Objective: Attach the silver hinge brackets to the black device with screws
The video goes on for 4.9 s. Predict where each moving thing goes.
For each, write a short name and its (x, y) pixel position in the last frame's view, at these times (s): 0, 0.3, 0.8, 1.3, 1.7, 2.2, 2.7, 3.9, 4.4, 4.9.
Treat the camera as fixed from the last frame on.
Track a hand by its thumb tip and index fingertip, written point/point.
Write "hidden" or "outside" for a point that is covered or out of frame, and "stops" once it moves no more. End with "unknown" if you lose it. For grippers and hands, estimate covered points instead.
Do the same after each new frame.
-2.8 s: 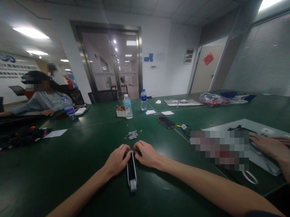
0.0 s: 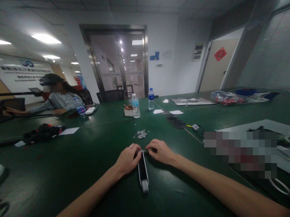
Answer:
right hand: (149, 150)/(145, 151) (149, 152)/(146, 153) (148, 152)/(147, 152) (147, 153)/(146, 152) (147, 153)/(145, 152) (146, 155)/(143, 151) (150, 135)/(147, 132) (145, 149)/(143, 149) (147, 152)/(146, 151) (148, 152)/(146, 152)

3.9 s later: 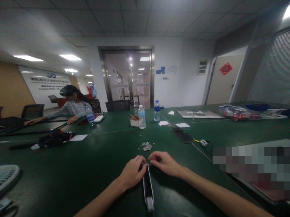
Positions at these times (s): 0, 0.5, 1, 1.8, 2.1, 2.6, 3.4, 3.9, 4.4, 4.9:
right hand: (151, 161)/(149, 161) (153, 165)/(152, 164) (154, 165)/(151, 164) (154, 164)/(152, 163) (152, 166)/(150, 164) (151, 166)/(150, 164) (151, 166)/(148, 162) (151, 142)/(147, 140) (152, 144)/(151, 144) (154, 144)/(152, 145)

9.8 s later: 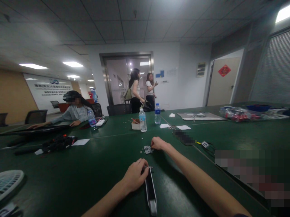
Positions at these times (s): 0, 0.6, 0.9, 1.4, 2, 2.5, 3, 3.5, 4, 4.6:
small metal nut: hidden hidden hidden (151, 148) (148, 148) (154, 168) stops
right hand: (154, 148)/(151, 148) (152, 149)/(154, 149) (152, 149)/(153, 149) (152, 149)/(154, 150) (149, 150)/(151, 152) (156, 172)/(156, 171) (156, 170)/(156, 169) (156, 168)/(155, 166) stops

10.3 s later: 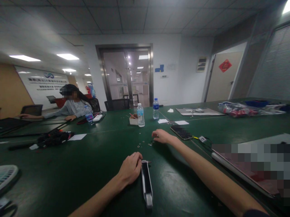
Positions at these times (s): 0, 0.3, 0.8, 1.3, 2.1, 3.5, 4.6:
left hand: (140, 159)/(142, 162) (140, 159)/(143, 162) (138, 154)/(140, 158) (137, 152)/(136, 151) (137, 153)/(134, 155) (138, 154)/(137, 151) (138, 153)/(138, 151)
right hand: (155, 140)/(153, 138) (154, 143)/(151, 144) (153, 147)/(155, 147) (137, 152)/(137, 153) (149, 145)/(149, 144) (139, 151)/(139, 155) (141, 145)/(141, 147)

